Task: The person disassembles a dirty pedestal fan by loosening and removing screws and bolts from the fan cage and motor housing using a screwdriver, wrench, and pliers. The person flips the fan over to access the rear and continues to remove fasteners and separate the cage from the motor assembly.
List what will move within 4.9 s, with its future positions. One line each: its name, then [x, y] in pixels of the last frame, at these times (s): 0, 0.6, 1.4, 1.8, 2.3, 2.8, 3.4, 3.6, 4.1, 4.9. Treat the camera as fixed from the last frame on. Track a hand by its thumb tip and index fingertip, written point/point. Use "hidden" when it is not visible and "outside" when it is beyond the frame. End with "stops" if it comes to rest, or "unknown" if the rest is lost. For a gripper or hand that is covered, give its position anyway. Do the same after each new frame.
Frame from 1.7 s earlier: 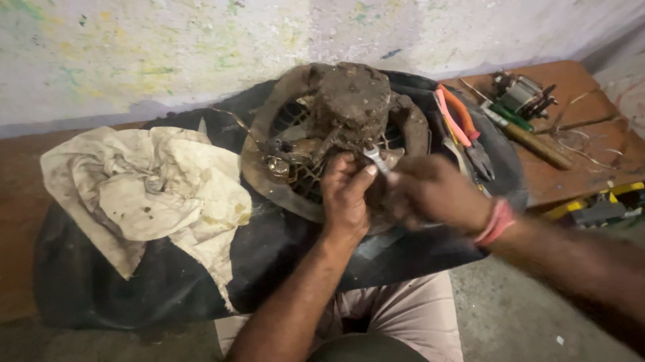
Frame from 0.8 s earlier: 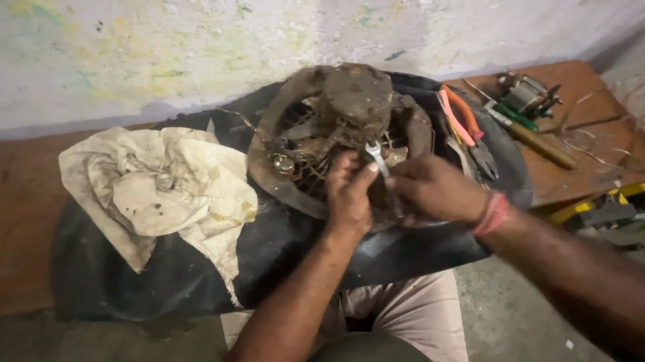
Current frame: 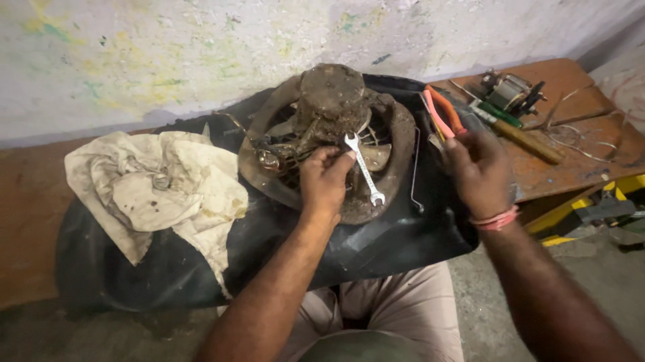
small silver open-end wrench: [364, 169] [366, 165] [386, 161] [373, 165] [362, 160] [359, 159] [359, 156] [373, 156] [467, 124] [409, 169]
left hand: [352, 154]/[349, 153] [351, 154]/[348, 150] [349, 157]/[345, 152] [349, 158]/[344, 152] [344, 160]/[345, 150] [341, 160]/[347, 148] [343, 160]/[341, 149] [345, 156]/[345, 151] [330, 154]/[320, 143] [272, 146]/[214, 111]
right hand: [446, 146]/[450, 150] [375, 184]/[375, 178] [393, 164]/[391, 169] [383, 170]/[379, 178] [375, 170]/[373, 165] [365, 166]/[366, 161] [365, 163]/[363, 159] [386, 164]/[384, 160] [471, 134]/[474, 116] [413, 173]/[415, 161]

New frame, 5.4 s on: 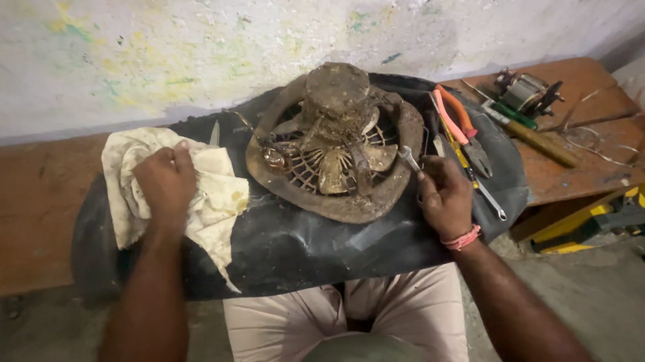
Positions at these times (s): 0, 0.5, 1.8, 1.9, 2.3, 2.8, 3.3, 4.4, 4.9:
small silver open-end wrench: [418, 170] [422, 170] [386, 152] [383, 151] [380, 156] [383, 121] [387, 135] hidden [427, 186]
pliers with orange and pink handles: [466, 133] [466, 133] [466, 133] [466, 133] [466, 133] [466, 133] [466, 133] [486, 118] [371, 211]
left hand: [183, 146]/[179, 162] [198, 167]/[190, 176] [353, 171]/[344, 151] [360, 160]/[356, 145] [364, 151]/[360, 144] [368, 155]/[363, 149] [368, 154]/[363, 147] [326, 176]/[322, 164] [337, 207]/[333, 179]
right hand: [423, 173]/[425, 162] [427, 174]/[427, 165] [388, 155]/[383, 153] [387, 153]/[383, 152] [379, 156]/[378, 156] [382, 111]/[376, 112] [386, 138]/[392, 135] [490, 132]/[485, 131] [407, 197]/[400, 198]

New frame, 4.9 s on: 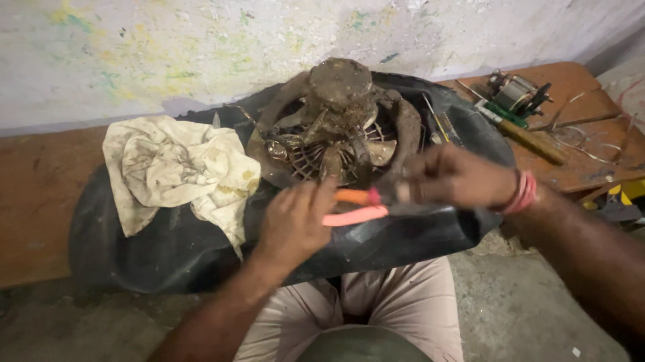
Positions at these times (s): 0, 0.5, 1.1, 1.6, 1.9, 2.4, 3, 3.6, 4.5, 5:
small silver open-end wrench: [423, 181] [382, 142] [373, 152] [377, 132] [381, 149] [376, 149] [370, 153] stops
pliers with orange and pink handles: [371, 204] [250, 177] [263, 186] [273, 166] [269, 169] [271, 168] [304, 152] [311, 156] [306, 156] [304, 152]
left hand: [335, 201]/[333, 174] [274, 199]/[287, 195] [265, 218]/[283, 198] [249, 207]/[255, 174] [247, 209]/[254, 176] [248, 208]/[254, 175] [275, 182]/[270, 168] [280, 183]/[278, 164] [286, 189]/[273, 176] [271, 180]/[264, 172]
right hand: [404, 192]/[397, 192] [384, 148]/[388, 158] [372, 149]/[368, 166] [380, 128]/[383, 139] [389, 150]/[385, 152] [378, 148]/[377, 157] [367, 153]/[370, 164] [367, 153]/[368, 164] [374, 151]/[379, 163] [371, 150]/[375, 161]

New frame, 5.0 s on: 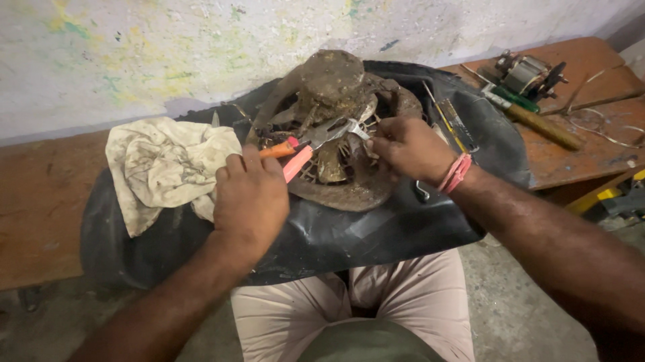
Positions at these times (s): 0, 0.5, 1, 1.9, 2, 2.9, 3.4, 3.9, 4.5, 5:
small silver open-end wrench: [370, 141] [368, 139] [369, 139] [413, 77] [408, 95] [362, 140] [377, 105] [381, 120] [368, 151] [359, 156]
left hand: [271, 177]/[264, 169] [272, 176]/[265, 168] [274, 169]/[273, 132] [282, 180]/[269, 156] [284, 184]/[270, 155] [276, 183]/[268, 163] stops
right hand: [372, 142]/[376, 153] [371, 143]/[375, 155] [374, 140]/[380, 148] [421, 82]/[423, 82] [420, 99]/[421, 103] [362, 145]/[362, 140] [384, 96]/[376, 90] [390, 117]/[390, 114] [366, 152]/[371, 160] [357, 152]/[362, 160]

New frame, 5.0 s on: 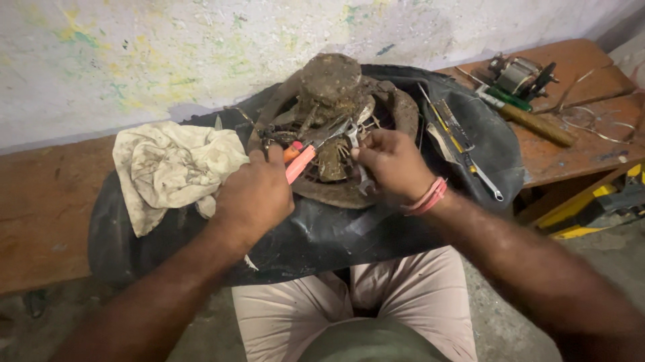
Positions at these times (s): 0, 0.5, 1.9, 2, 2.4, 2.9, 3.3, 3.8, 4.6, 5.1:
small silver open-end wrench: [358, 157] [354, 147] [372, 133] [377, 129] [385, 133] [375, 129] hidden hidden hidden [416, 156]
pliers with orange and pink handles: [304, 149] [305, 150] [328, 201] [335, 202] [328, 194] [307, 175] [221, 174] [201, 160] stops
left hand: [280, 184]/[272, 163] [279, 186]/[272, 164] [326, 225]/[335, 209] [334, 234]/[340, 217] [335, 233]/[335, 216] [293, 212]/[293, 193] [225, 211]/[228, 187] [306, 182]/[301, 167] [344, 127]/[359, 127] [350, 119]/[342, 106]
right hand: [356, 153]/[361, 160] [349, 145]/[358, 149] [381, 138]/[379, 129] [382, 136]/[382, 127] [378, 136]/[378, 125] [380, 131]/[353, 118] [429, 133]/[430, 124] [421, 138]/[418, 136] [419, 135]/[421, 134] [413, 155]/[425, 148]

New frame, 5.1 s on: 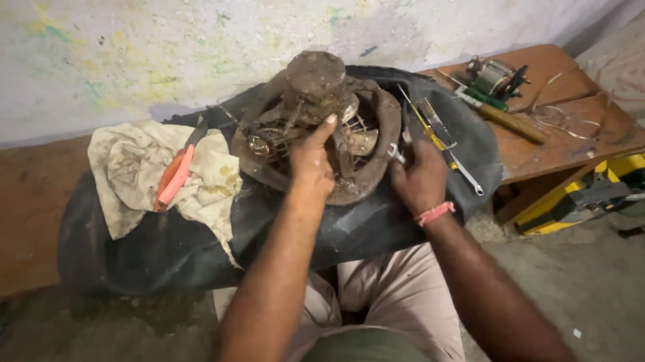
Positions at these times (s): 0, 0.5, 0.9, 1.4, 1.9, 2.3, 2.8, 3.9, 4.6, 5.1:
small silver open-end wrench: [399, 157] [421, 170] [442, 181] [406, 155] [403, 156] [401, 158] [408, 152] hidden hidden hidden
silver offset ring spanner: [406, 138] [418, 170] [389, 169] [369, 157] [369, 157] [372, 159] [370, 157] [368, 166] [369, 164] [409, 145]
left hand: [334, 120]/[326, 108] [333, 116]/[334, 114] [324, 121]/[324, 117] [323, 135]/[330, 133] [339, 146]/[336, 136] [350, 147]/[342, 132] [352, 150]/[345, 135] [349, 150]/[345, 135] [344, 141]/[349, 136] [317, 131]/[331, 124]
right hand: [396, 156]/[407, 149] [429, 186]/[429, 172] [407, 202]/[405, 179] [391, 179]/[383, 164] [380, 174]/[385, 166] [384, 175]/[385, 165] [387, 176]/[387, 165] [380, 182]/[389, 178] [384, 184]/[390, 179] [416, 168]/[422, 162]

